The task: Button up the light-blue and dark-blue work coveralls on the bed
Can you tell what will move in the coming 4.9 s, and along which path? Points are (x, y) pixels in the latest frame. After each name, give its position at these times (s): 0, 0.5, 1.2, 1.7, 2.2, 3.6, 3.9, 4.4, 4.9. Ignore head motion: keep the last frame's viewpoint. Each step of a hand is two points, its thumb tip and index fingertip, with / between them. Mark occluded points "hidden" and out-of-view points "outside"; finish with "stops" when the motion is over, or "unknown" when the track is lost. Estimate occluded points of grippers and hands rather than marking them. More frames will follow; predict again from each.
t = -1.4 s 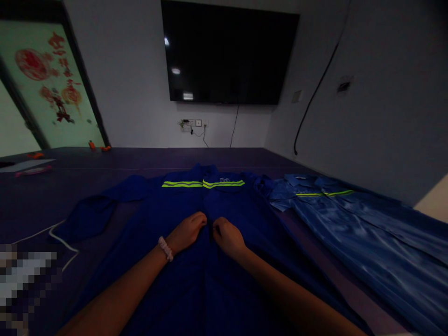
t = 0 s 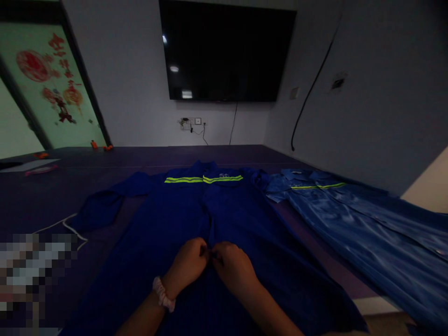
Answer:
left hand: (207, 251)/(209, 256) (208, 250)/(209, 259) (209, 255)/(209, 262) (211, 257)/(210, 265) (209, 266)/(207, 281) (210, 258)/(210, 267) (211, 258)/(210, 267) (212, 263)/(212, 260) (209, 257)/(212, 261)

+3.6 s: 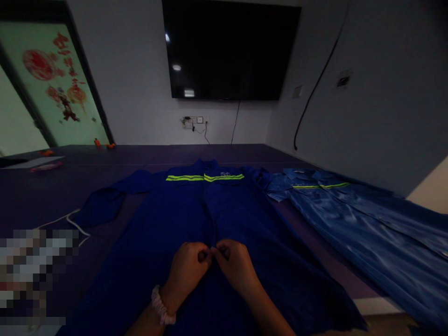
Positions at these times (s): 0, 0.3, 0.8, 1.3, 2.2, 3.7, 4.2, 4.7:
left hand: (210, 254)/(209, 264) (210, 255)/(210, 264) (211, 259)/(211, 257) (209, 254)/(212, 258) (210, 256)/(212, 261) (210, 251)/(211, 259) (211, 255)/(210, 256) (195, 252)/(190, 245)
right hand: (214, 249)/(213, 256) (215, 249)/(214, 257) (216, 248)/(215, 257) (215, 249)/(214, 254) (219, 261)/(212, 262) (220, 261)/(209, 249) (223, 254)/(211, 244) (231, 268)/(225, 256)

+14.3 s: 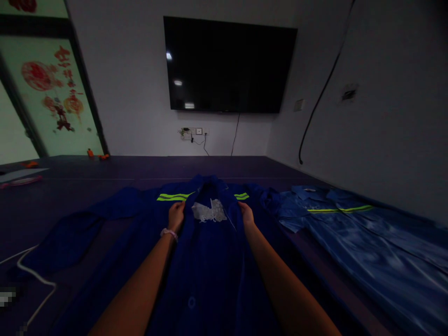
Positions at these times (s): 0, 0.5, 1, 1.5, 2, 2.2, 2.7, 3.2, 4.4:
dark-blue work coverall with reflective stripes: (209, 262) (208, 260) (207, 261) (207, 262) (207, 261) (207, 261) (207, 260) (206, 253) (208, 253)
left hand: (184, 202)/(188, 208) (203, 213)/(203, 216) (203, 215)/(204, 217) (202, 215)/(203, 217) (202, 215)/(203, 217) (202, 215)/(203, 217) (202, 213)/(204, 212) (200, 208)/(201, 206) (210, 203)/(207, 201)
right hand: (236, 202)/(230, 201) (212, 214)/(210, 217) (213, 214)/(209, 216) (213, 215)/(209, 216) (213, 214)/(209, 216) (213, 215)/(209, 216) (208, 210)/(209, 216) (205, 204)/(213, 212) (219, 200)/(216, 196)

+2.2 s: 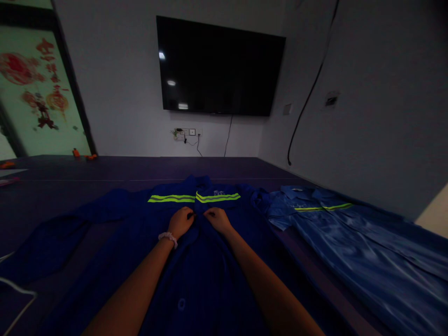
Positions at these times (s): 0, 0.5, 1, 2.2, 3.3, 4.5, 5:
dark-blue work coverall with reflective stripes: (199, 261) (199, 261) (198, 254) stops
left hand: (194, 216)/(195, 218) (194, 214)/(196, 213) (192, 209)/(194, 207) (203, 203)/(200, 202) (193, 192)/(192, 197) (195, 199)/(197, 197) (195, 200)/(197, 198)
right hand: (206, 215)/(201, 217) (201, 210)/(202, 217) (198, 204)/(206, 213) (211, 200)/(209, 196) (202, 201)/(200, 199) (201, 198)/(200, 199) (199, 197)/(198, 199)

